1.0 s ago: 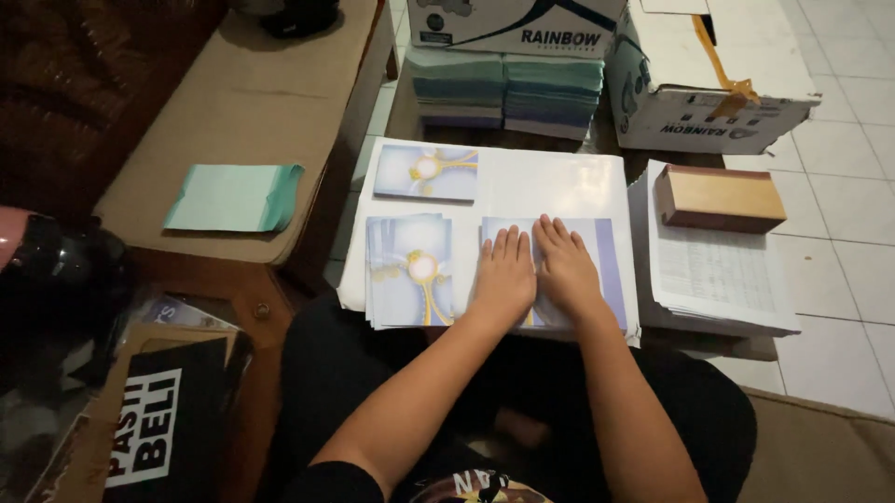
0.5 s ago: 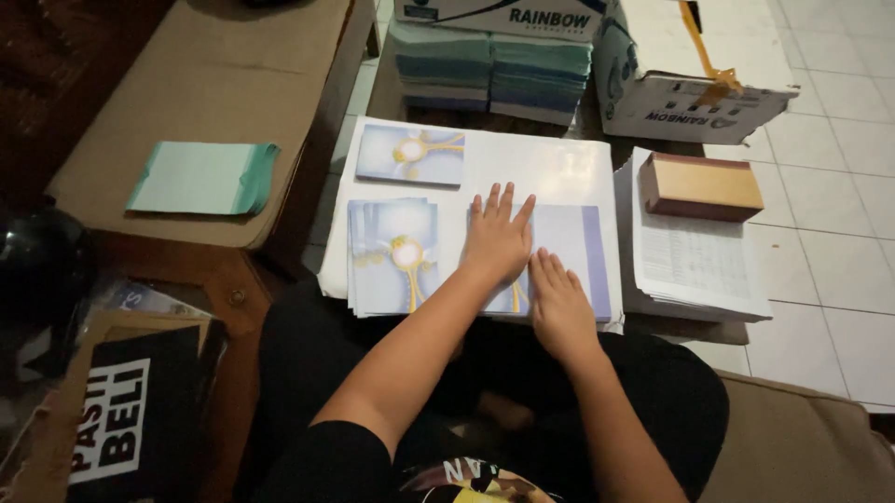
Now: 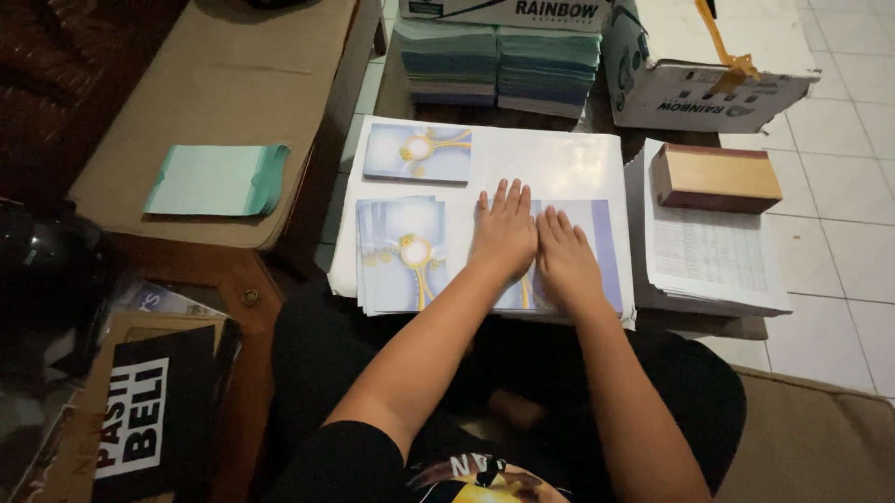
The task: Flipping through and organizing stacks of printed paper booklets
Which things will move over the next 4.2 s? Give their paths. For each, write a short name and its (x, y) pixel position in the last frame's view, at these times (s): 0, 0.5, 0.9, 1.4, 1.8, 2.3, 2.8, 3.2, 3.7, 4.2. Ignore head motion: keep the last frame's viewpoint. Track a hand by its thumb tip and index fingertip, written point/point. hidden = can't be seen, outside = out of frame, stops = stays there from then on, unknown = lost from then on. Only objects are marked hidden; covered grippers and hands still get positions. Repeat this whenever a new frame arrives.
folded lavender cover with gold emblem: (509, 257) (516, 258) (510, 260) (422, 237) (405, 251) stops
left hand: (529, 221)/(526, 191) (545, 203)/(532, 176) (548, 318)/(551, 267) (439, 290)/(460, 252) (482, 289)/(471, 251) (554, 277)/(546, 241) (549, 270)/(542, 236) (543, 268)/(542, 240) (531, 245)/(547, 233) (540, 235)/(532, 232)
right hand: (542, 253)/(540, 217) (551, 312)/(546, 270) (573, 273)/(551, 258) (567, 288)/(552, 257) (564, 286)/(551, 258) (604, 263)/(600, 247) (584, 265)/(610, 249) (621, 255)/(616, 225) (572, 268)/(549, 252) (572, 263)/(548, 250)

